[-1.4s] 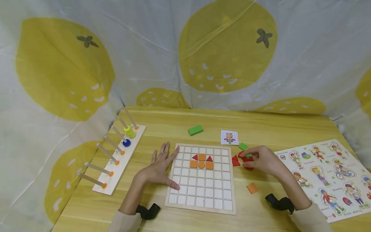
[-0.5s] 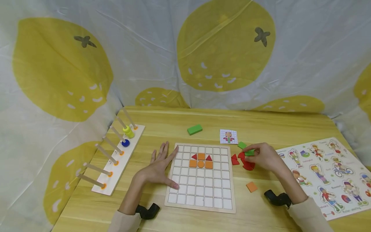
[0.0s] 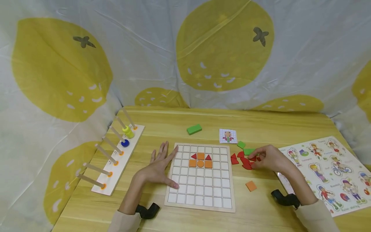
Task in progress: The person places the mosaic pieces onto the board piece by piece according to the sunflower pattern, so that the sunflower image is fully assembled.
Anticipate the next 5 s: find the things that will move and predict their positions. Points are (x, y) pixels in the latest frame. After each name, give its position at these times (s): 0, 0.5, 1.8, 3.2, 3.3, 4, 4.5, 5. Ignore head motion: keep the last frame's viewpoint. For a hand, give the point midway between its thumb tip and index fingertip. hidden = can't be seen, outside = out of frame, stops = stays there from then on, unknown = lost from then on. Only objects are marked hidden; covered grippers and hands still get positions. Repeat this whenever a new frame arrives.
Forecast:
red triangle tile: (253, 159) (255, 160) (210, 172) stops
orange square tile: (251, 186) (251, 186) (251, 186) (251, 186) (251, 186) (248, 185) (243, 176) (244, 174)
right hand: (246, 164) (248, 167) (206, 174) (221, 169) (228, 171) (247, 185) (242, 178) (242, 176)

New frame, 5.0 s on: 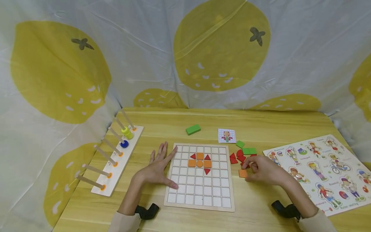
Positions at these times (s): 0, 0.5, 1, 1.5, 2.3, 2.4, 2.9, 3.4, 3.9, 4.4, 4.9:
orange square tile: (243, 173) (233, 169) (203, 170) (202, 172) stops
right hand: (241, 176) (230, 173) (202, 173) (198, 173) (199, 173) (201, 173) (204, 173) (203, 173) (221, 161) (233, 156) (233, 159)

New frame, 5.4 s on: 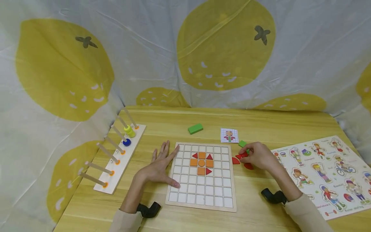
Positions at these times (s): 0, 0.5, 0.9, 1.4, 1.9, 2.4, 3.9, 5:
red triangle tile: (239, 157) (218, 159) (195, 170) stops
green square tile: (242, 144) (242, 144) (242, 144) (242, 144) (242, 144) (242, 144) (238, 146) (203, 180)
right hand: (236, 158) (216, 162) (192, 173) (190, 173) (191, 170) (233, 151) (235, 149) (199, 182)

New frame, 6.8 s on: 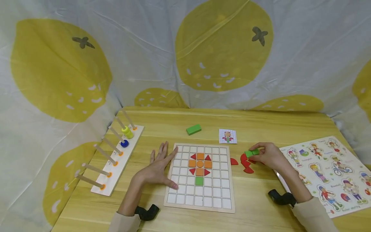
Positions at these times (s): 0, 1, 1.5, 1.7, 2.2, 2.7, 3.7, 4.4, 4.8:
green square tile: (249, 153) (247, 157) (248, 161) (246, 158) (239, 157) (202, 190) (199, 190) stops
red quarter-circle tile: hidden (253, 165) (256, 173) stops
right hand: (246, 155) (243, 159) (243, 163) (242, 161) (236, 161) (200, 192) (194, 193) (227, 157) (237, 158)

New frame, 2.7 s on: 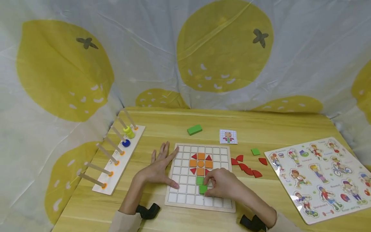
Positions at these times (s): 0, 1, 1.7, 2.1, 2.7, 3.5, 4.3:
red quarter-circle tile: (239, 158) (239, 158) (239, 158) (239, 157) (231, 157) (210, 178) (209, 181)
right hand: (200, 191) (195, 192) (228, 157) (237, 158) (229, 160) (207, 181) (206, 183)

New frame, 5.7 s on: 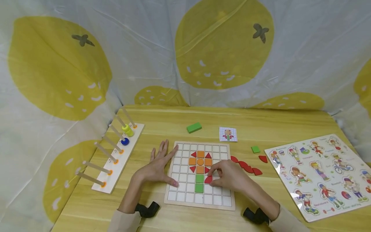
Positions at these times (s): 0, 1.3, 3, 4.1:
green square tile: (255, 150) (255, 150) (247, 157) (199, 198)
right hand: (205, 182) (249, 151) (245, 159) (196, 201)

